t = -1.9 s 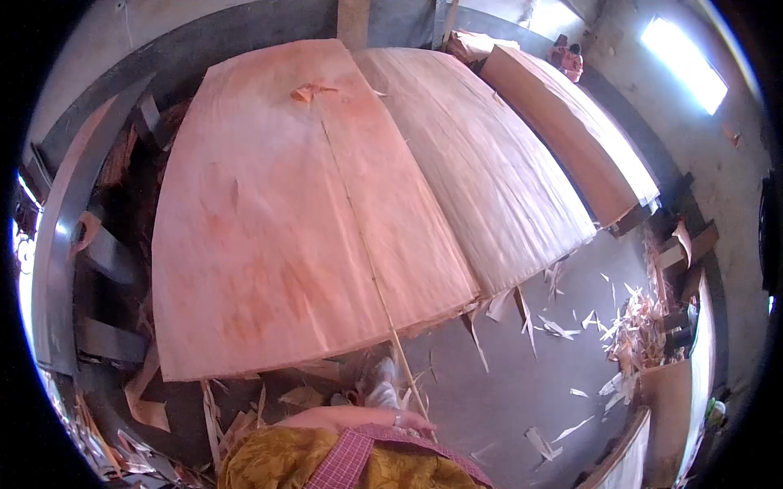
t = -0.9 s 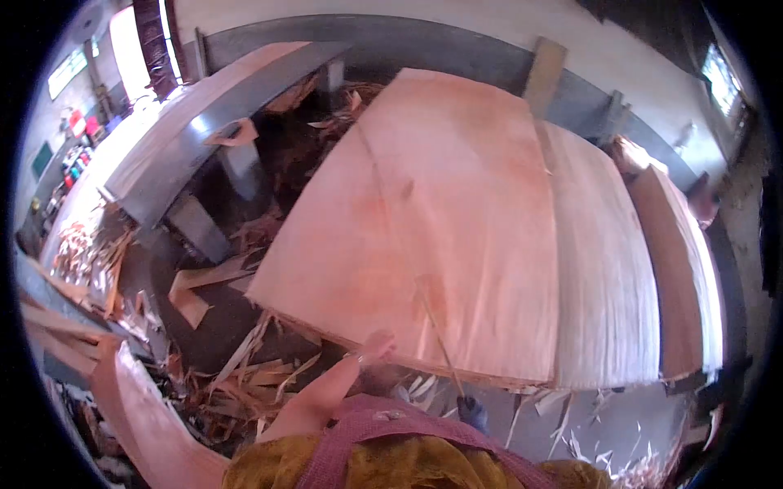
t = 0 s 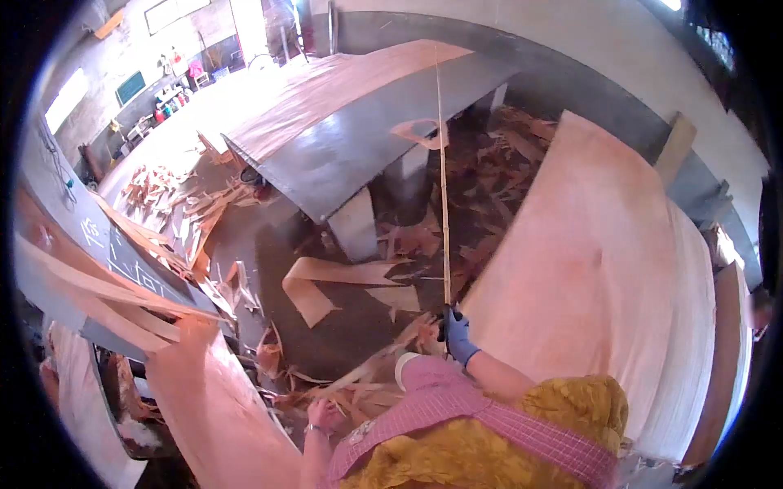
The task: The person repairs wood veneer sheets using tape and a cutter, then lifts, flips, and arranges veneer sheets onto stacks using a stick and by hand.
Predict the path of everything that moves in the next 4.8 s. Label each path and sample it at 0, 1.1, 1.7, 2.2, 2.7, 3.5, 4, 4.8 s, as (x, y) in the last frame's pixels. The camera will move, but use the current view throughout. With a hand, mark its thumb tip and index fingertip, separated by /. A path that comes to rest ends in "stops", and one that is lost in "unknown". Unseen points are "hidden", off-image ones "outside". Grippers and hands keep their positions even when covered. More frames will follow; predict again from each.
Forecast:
long thin bamboo stick: (443, 189) (260, 122) (240, 101) (250, 91) hidden hidden hidden (275, 166)
large veneer sheet with a hole: (324, 98) (324, 98) (306, 124) (313, 116) (292, 103) (289, 96) (300, 114) (344, 114)
small metal cutter: (445, 324) (251, 174) hidden hidden hidden hidden hidden hidden
left hand: (323, 397)/(328, 399) (227, 179)/(231, 182) (226, 143)/(222, 147) (228, 135)/(229, 137) (226, 130)/(226, 131) (211, 113)/(218, 117) (199, 137)/(204, 136) (248, 137)/(246, 139)
right hand: (449, 306)/(443, 315) (254, 161)/(257, 164) (254, 146)/(269, 142) (239, 114)/(249, 111) (220, 102)/(229, 100) (235, 86)/(237, 88) (240, 151)/(242, 152) (275, 184)/(279, 188)

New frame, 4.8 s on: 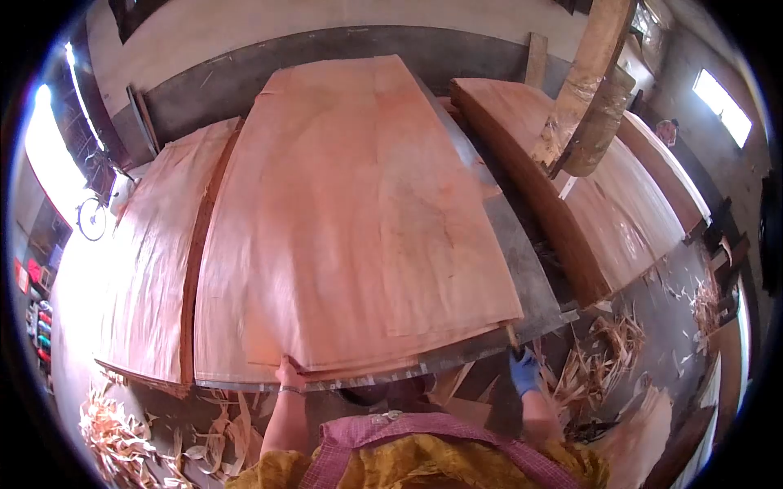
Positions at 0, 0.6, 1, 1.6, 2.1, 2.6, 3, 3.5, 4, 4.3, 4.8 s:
long thin bamboo stick: (511, 335) hidden hidden hidden (564, 338) (440, 251) (295, 215) stops
large veneer sheet with a hole: (361, 208) (380, 206) (394, 214) (414, 230) (460, 224) stops
veneer patch piece: (450, 385) (450, 385) (450, 385) (450, 385) (450, 385) (450, 385) (450, 385) (450, 385) (483, 376) (560, 357) (642, 286)
left hand: (282, 351)/(290, 359) (301, 359)/(307, 364) (309, 352)/(317, 357) (389, 369)/(389, 370) (418, 391)/(427, 397) (466, 347)/(466, 348) (547, 334)/(553, 317) (548, 327)/(546, 310) (548, 324)/(544, 307) (542, 322)/(545, 306) (585, 312)/(583, 310)
right hand: (510, 350)/(522, 347) (526, 313)/(525, 317) (551, 287)/(553, 298) (584, 289)/(589, 292) (571, 379)/(572, 380) (457, 369)/(450, 364) (465, 427)/(461, 429) (456, 399)/(453, 399) (487, 387)/(483, 386) (584, 357)/(584, 353) (672, 263)/(670, 256)

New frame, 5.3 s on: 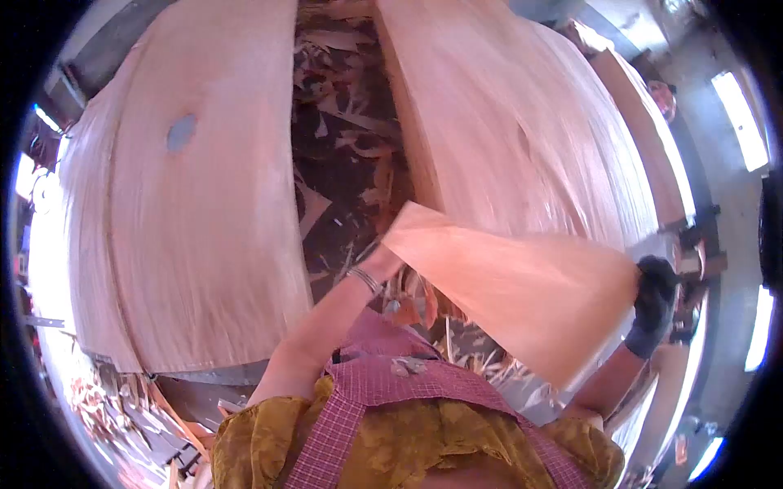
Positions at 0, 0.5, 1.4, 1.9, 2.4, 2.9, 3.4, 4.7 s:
veneer patch piece: (526, 287) (309, 46) (168, 94) (186, 106) (179, 125) stops
small metal cutter: hidden hidden (190, 33) (187, 56) (183, 99) (185, 104) (184, 105) (187, 155)
ragged reddish veneer scrap: hidden (317, 173) (219, 188) stops
left hand: (418, 235)/(426, 221) (204, 77)/(199, 72) (104, 127)/(104, 130) (169, 218)/(168, 218) (157, 211)/(159, 209) (174, 124)/(161, 122) (165, 142)/(151, 146) (177, 168)/(166, 178)
right hand: (642, 285)/(650, 261) (423, 2)/outside (184, 44)/(181, 47) (184, 61)/(179, 64) (184, 112)/(171, 117) (188, 117)/(174, 122) (187, 115)/(174, 118) (192, 149)/(187, 151)

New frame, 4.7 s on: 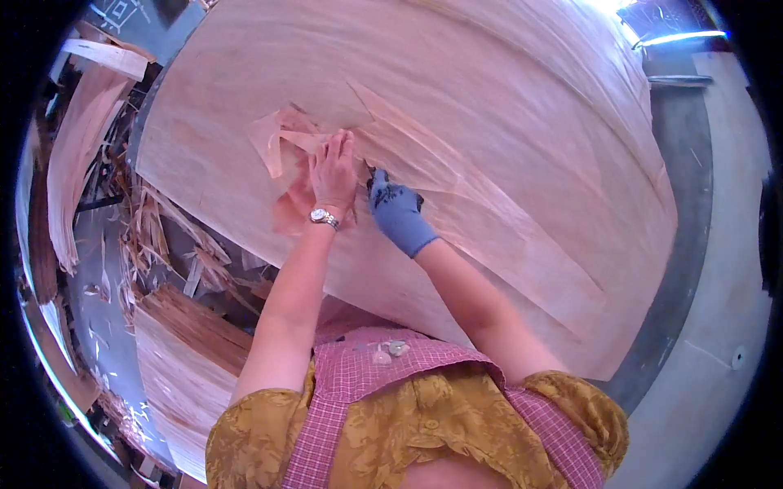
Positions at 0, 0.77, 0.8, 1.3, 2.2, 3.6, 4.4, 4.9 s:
small metal cutter: (373, 177) (433, 228) (438, 230) (480, 180) (467, 161) (456, 295) (462, 191) outside
ragged reddish veneer scrap: (297, 196) (297, 196) (297, 196) (297, 196) (297, 196) (305, 163) (277, 233) (74, 256)
left hand: (353, 157)/(349, 133) (408, 186)/(396, 157) (408, 186)/(397, 157) (404, 184)/(395, 157) (393, 155)/(400, 119) (405, 161)/(402, 104) (127, 308)/(122, 299) unknown
right hand: (375, 191)/(382, 180) (440, 237)/(442, 227) (447, 240)/(448, 230) (487, 189)/(484, 184) (475, 171)/(474, 161) (449, 305)/(462, 294) (459, 196)/(464, 187) (241, 12)/(272, 1)

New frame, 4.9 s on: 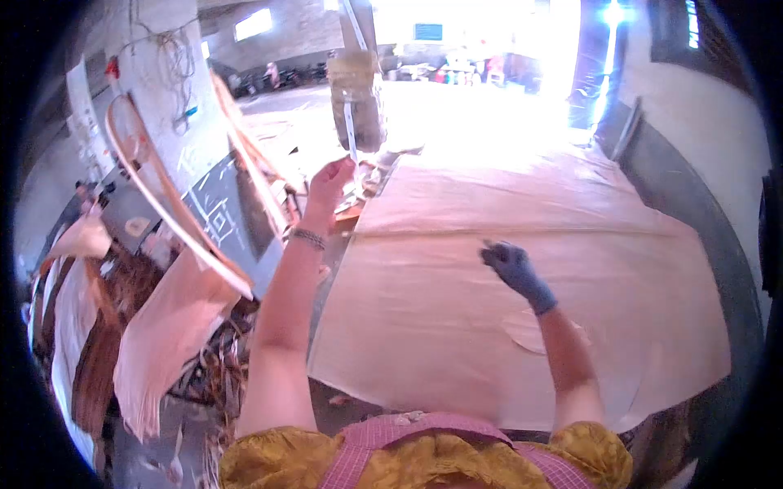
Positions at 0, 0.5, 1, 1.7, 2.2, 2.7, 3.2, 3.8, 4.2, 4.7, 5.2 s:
small metal cutter: (489, 248) (340, 149) (352, 176) (398, 277) (537, 326) (523, 359) (552, 331) (577, 321) (603, 338) (603, 357) (586, 349)
white tape strip: (351, 141) (341, 204) (344, 240) (383, 233) (518, 320) (505, 337) (506, 316) (563, 328) (590, 339) (594, 352) (571, 349)
left hand: (352, 164)/(356, 169) (340, 216)/(343, 223) (335, 290)/(349, 296) (380, 224)/(402, 236) (523, 300)/(517, 304) (507, 311)/(502, 304) (503, 343)/(515, 324) (557, 323)/(566, 310) (577, 332)/(585, 322) (588, 352)/(597, 341) (564, 341)/(574, 327)
right hand: (487, 255)/(490, 249) (332, 153)/(349, 152) (333, 175)/(334, 175) (394, 277)/(396, 269) (524, 328)/(524, 322) (515, 359)/(509, 361) (548, 336)/(550, 337) (571, 321)/(567, 326) (596, 338)/(593, 342) (603, 363)/(604, 365) (579, 351)/(576, 357)

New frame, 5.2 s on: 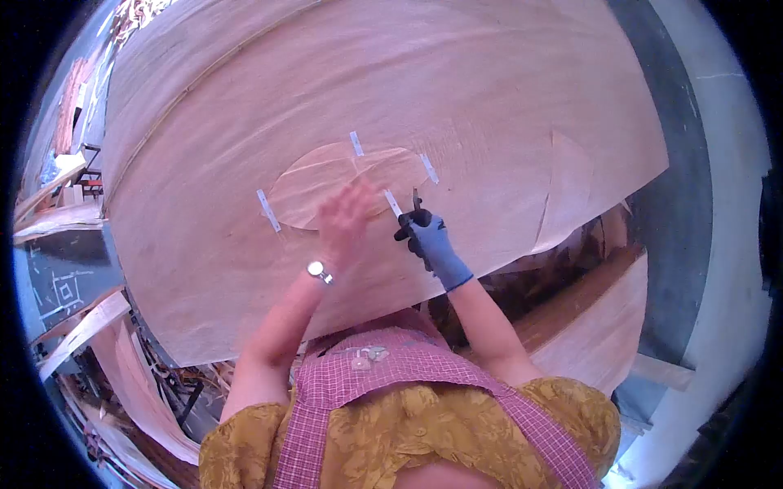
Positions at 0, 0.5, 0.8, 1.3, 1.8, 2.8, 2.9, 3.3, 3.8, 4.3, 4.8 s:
long thin bamboo stick: (196, 81) (196, 81) (196, 81) (196, 81) (196, 81) (196, 81) (196, 81) (180, 146) (73, 147) (102, 217) (131, 288)
large veneer sheet with a hole: (330, 141) (330, 141) (330, 141) (330, 141) (330, 141) (330, 141) (330, 141) (330, 141) (161, 170) (71, 244) (107, 222)
veneer patch piece: (343, 181) (343, 181) (343, 181) (343, 181) (343, 181) (343, 181) (343, 181) (343, 181) (343, 181) (56, 280) (99, 262)
small metal cutter: (417, 205) (417, 202) (362, 204) (559, 208) (482, 330) (212, 383) (182, 365) (106, 248) hidden hidden hidden
white tape strip: (393, 204) (390, 202) (380, 210) (364, 222) (364, 222) hidden hidden hidden hidden hidden hidden
curved veneer offcut: (565, 189) (565, 189) (565, 189) (567, 182) (507, 304) hidden hidden hidden hidden hidden hidden
left hand: (364, 212)/(372, 187) (373, 227)/(379, 202) (343, 239)/(341, 211) (356, 245)/(356, 216) (328, 266)/(328, 237) (121, 272)/(113, 253) (108, 238)/(99, 224) (80, 238)/(83, 227) (106, 144)/(100, 132) (42, 167)/(47, 166) (92, 143)/(91, 145)
right hand: (403, 214)/(403, 222) (407, 217)/(414, 217) (360, 217)/(377, 207) (555, 206)/(566, 211) (473, 331)/(480, 331) (204, 378)/(208, 371) (176, 361)/(178, 353) (102, 243)/(108, 232) (96, 253)/(101, 245) (97, 287)/(103, 286) (103, 305)/(114, 316)

